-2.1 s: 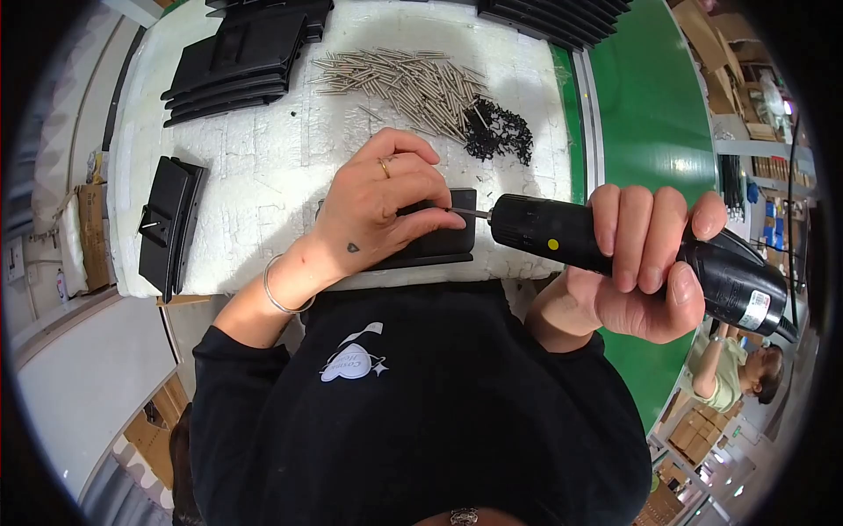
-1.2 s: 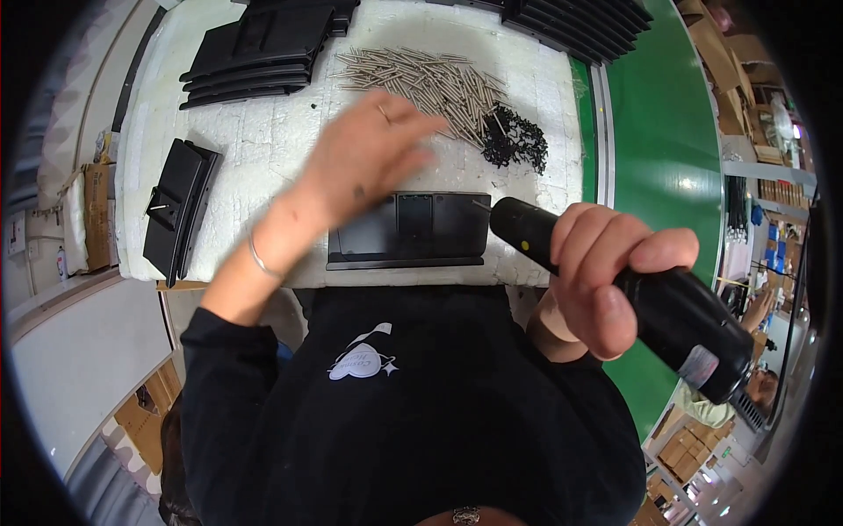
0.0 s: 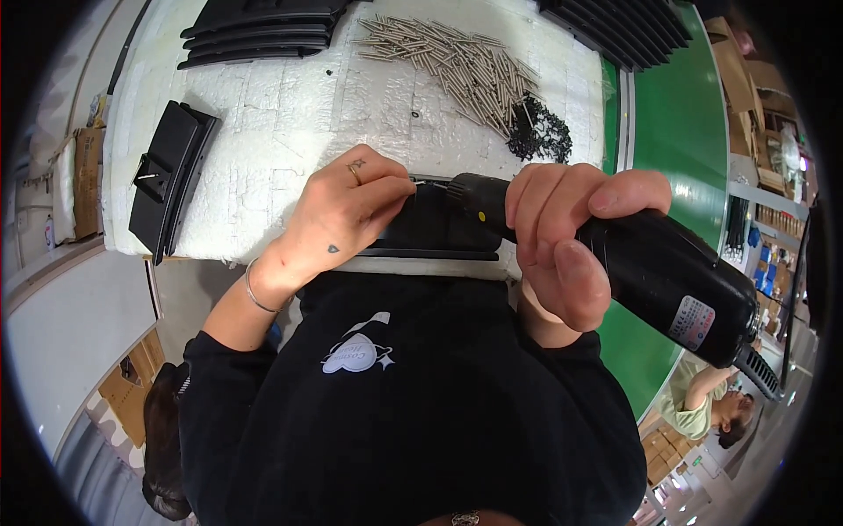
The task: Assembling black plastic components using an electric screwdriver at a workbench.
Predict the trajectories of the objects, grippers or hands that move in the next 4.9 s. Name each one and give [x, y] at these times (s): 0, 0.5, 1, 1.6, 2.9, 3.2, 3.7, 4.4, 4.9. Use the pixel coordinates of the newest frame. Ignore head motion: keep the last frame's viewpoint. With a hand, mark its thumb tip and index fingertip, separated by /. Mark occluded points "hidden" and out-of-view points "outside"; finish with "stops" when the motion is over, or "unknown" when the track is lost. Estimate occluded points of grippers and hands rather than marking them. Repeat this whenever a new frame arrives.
black electric screwdriver: [613, 256] [599, 246] [587, 273] [656, 229] [660, 316] [671, 303] [658, 294] [623, 260] [611, 250]
black plastic panel: [416, 221] [416, 221] [416, 221] [446, 221] [428, 226] stops
small metal spring: [419, 183] [420, 188] hidden hidden hidden [419, 203] [419, 203] hidden hidden
left hand: [399, 199]/[408, 188] [403, 210]/[412, 196] [408, 226]/[421, 215] [438, 215]/[434, 207] [498, 222]/[495, 200] [459, 115]/[466, 108] [431, 166]/[436, 155] unknown
right hand: [543, 256]/[610, 194] [510, 245]/[565, 189] [442, 214]/[485, 175] [615, 201]/[639, 172] [624, 337]/[687, 298] [659, 304]/[699, 267] [634, 304]/[690, 263] [570, 257]/[635, 211] [541, 247]/[592, 183]

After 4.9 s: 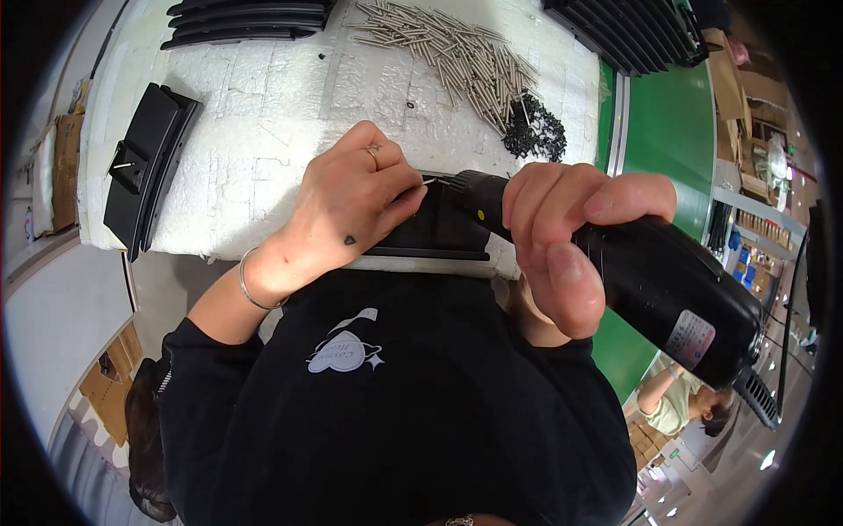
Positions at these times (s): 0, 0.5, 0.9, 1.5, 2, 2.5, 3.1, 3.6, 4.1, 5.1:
black electric screwdriver: [622, 263] [607, 261] [617, 264] [645, 212] [674, 287] [673, 340] [672, 301] [671, 298] [634, 237] [580, 176]
black plastic panel: [416, 224] [416, 224] [416, 224] [403, 199] [394, 180] [392, 190] stops
small metal spring: hidden hidden hidden hidden hidden hidden hidden hidden [376, 147] [364, 169]
left hand: [412, 194]/[412, 183] [426, 207]/[413, 201] [426, 208]/[412, 205] [393, 210]/[383, 181] [479, 195]/[503, 169] [486, 213]/[500, 203] [492, 122]/[486, 113] [486, 126]/[477, 123] [356, 159]/[360, 148] [368, 172]/[363, 168]
right hand: [551, 256]/[607, 194] [482, 246]/[552, 201] [481, 216]/[538, 178] [633, 184]/[654, 162] [692, 300]/[734, 256] [657, 367]/[706, 337] [671, 312]/[706, 282] [673, 305]/[712, 273] [555, 215]/[632, 151] [392, 154]/[440, 87]

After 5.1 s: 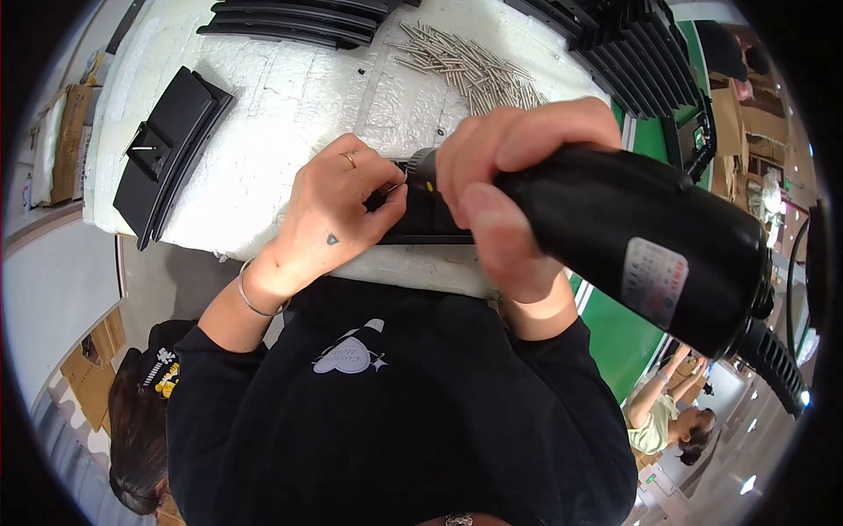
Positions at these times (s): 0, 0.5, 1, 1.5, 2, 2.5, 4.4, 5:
black electric screwdriver: [606, 230] [600, 164] [664, 239] [680, 269] [687, 324] [674, 345] [635, 301] [634, 304]
black plastic panel: [411, 210] [411, 210] [444, 226] [452, 246] stops
left hand: [396, 192]/[393, 187] [399, 189]/[402, 183] [409, 259]/[449, 187] [544, 199]/[556, 187] [561, 187]/[559, 195] [546, 208]/[547, 226] [438, 218]/[449, 214] [443, 229]/[450, 223]
right hand: [453, 189]/[507, 141] [460, 153]/[512, 95] [658, 211]/[673, 202] [681, 250]/[705, 233] [698, 350]/[732, 329] [681, 390]/[716, 366] [607, 296]/[653, 263] [560, 280]/[611, 243]

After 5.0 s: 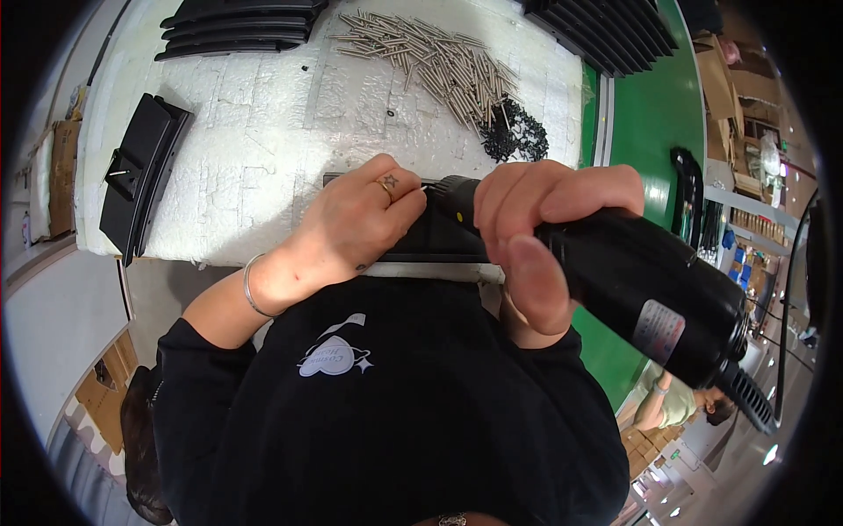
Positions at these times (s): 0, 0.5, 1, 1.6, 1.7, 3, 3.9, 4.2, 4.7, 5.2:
black electric screwdriver: [606, 267] [596, 248] [670, 260] [657, 241] [650, 234] [622, 428] [655, 298] [661, 268] [663, 230] [684, 301]
black plastic panel: [416, 230] [416, 230] [414, 217] [90, 137] [123, 161] [627, 245] hidden hidden hidden hidden
stack of black plastic panels with springs: [145, 176] [145, 176] [145, 176] [145, 176] [145, 176] [642, 267] [621, 386] stops
black plastic panel: outside outside outside outside outside outside outside outside [437, 203] [422, 210]
left hand: [404, 212]/[410, 205] [406, 231]/[413, 219] [424, 237]/[451, 185] [109, 157]/[75, 121] [153, 181]/[100, 130] [610, 295]/[617, 224] [233, 32]/outside [222, 2]/outside [444, 234]/[469, 159] [515, 201]/[519, 192]
right hand: [506, 246]/[566, 194] [469, 215]/[531, 174] [686, 259]/[718, 209] [673, 236]/[684, 209] [667, 227]/[679, 197] [564, 430]/[591, 424] [650, 288]/[676, 256] [654, 247]/[681, 225] [657, 207]/[679, 188] [693, 326]/[725, 296]

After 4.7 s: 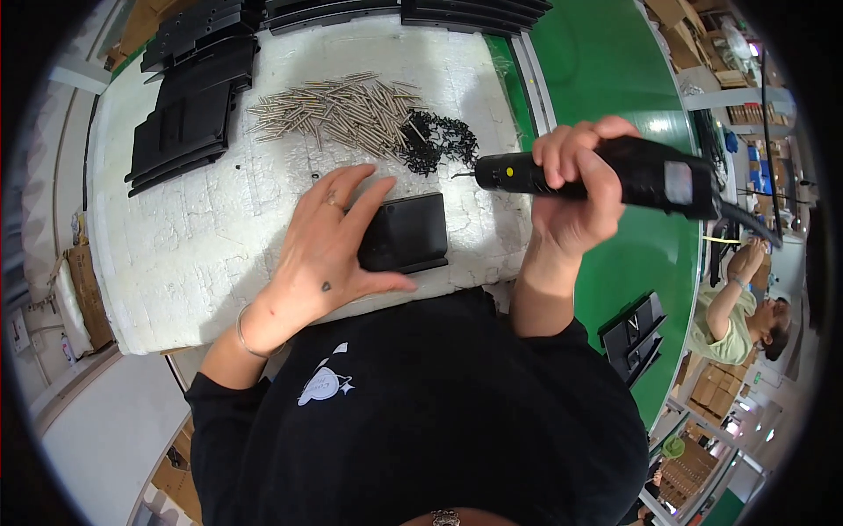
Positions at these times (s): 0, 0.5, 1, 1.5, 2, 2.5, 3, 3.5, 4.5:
black electric screwdriver: [603, 175] [628, 255] [585, 276] [572, 267] [495, 238] [476, 231] [427, 248] [513, 176] [595, 216]
black plastic panel: [382, 238] [364, 258] stops
left hand: [398, 262]/[389, 190] [444, 210]/[441, 201] [377, 197]/[389, 183] [320, 183]/[320, 178] [342, 242]/[344, 227] [347, 246]/[348, 231] [356, 261]/[363, 239] [359, 260]/[367, 244] [428, 191]/[435, 178]
right hand: [586, 153]/[605, 119] [653, 282]/[685, 229] [563, 296]/[612, 239] [555, 283]/[601, 216] [440, 248]/[478, 178] [421, 241]/[452, 164] [341, 258]/[364, 207] [455, 187]/[464, 119] [598, 208]/[629, 152]

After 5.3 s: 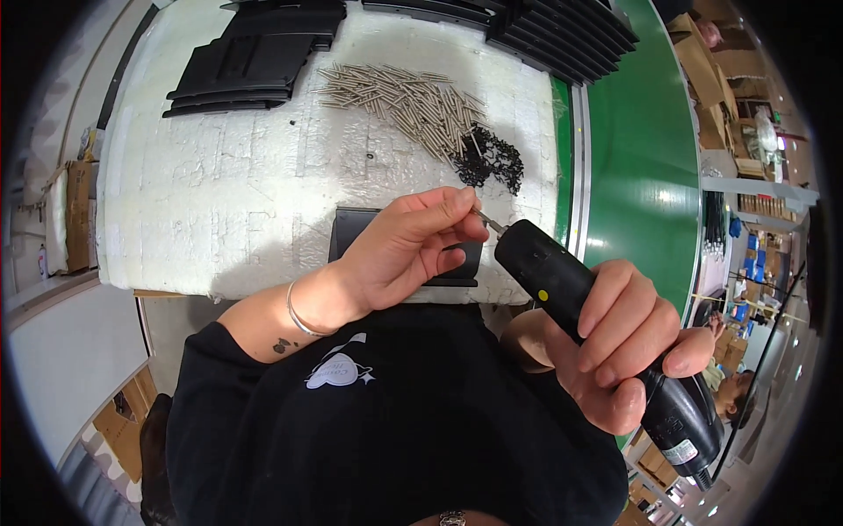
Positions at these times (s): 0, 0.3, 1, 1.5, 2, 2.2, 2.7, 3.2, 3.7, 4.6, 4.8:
black electric screwdriver: [613, 335] [646, 306] [636, 300] [597, 294] [577, 276] [576, 275] [566, 264] [572, 276] [634, 214] [647, 244] [655, 253]
black plastic panel: [406, 247] [406, 247] [406, 247] [406, 247] [406, 247] [406, 247] [406, 247] [406, 247] [416, 276] [421, 257] [421, 257]
left hand: [461, 195]/[487, 208] [344, 125]/[361, 109] [365, 160]/[371, 147] [409, 237]/[418, 225] [403, 244]/[414, 229] [406, 245]/[415, 231] [413, 250]/[419, 240] [413, 251]/[418, 241] [391, 311]/[426, 252] [499, 192]/[504, 177] [503, 179]/[501, 170]
right hand: [633, 395]/[681, 368] [666, 335]/[700, 301] [646, 325]/[685, 285] [589, 315]/[631, 263] [545, 284]/[594, 240] [538, 277]/[592, 239] [494, 252]/[539, 214] [464, 241]/[511, 208] [626, 186]/[646, 169] [655, 235]/[677, 203] [672, 250]/[697, 219]

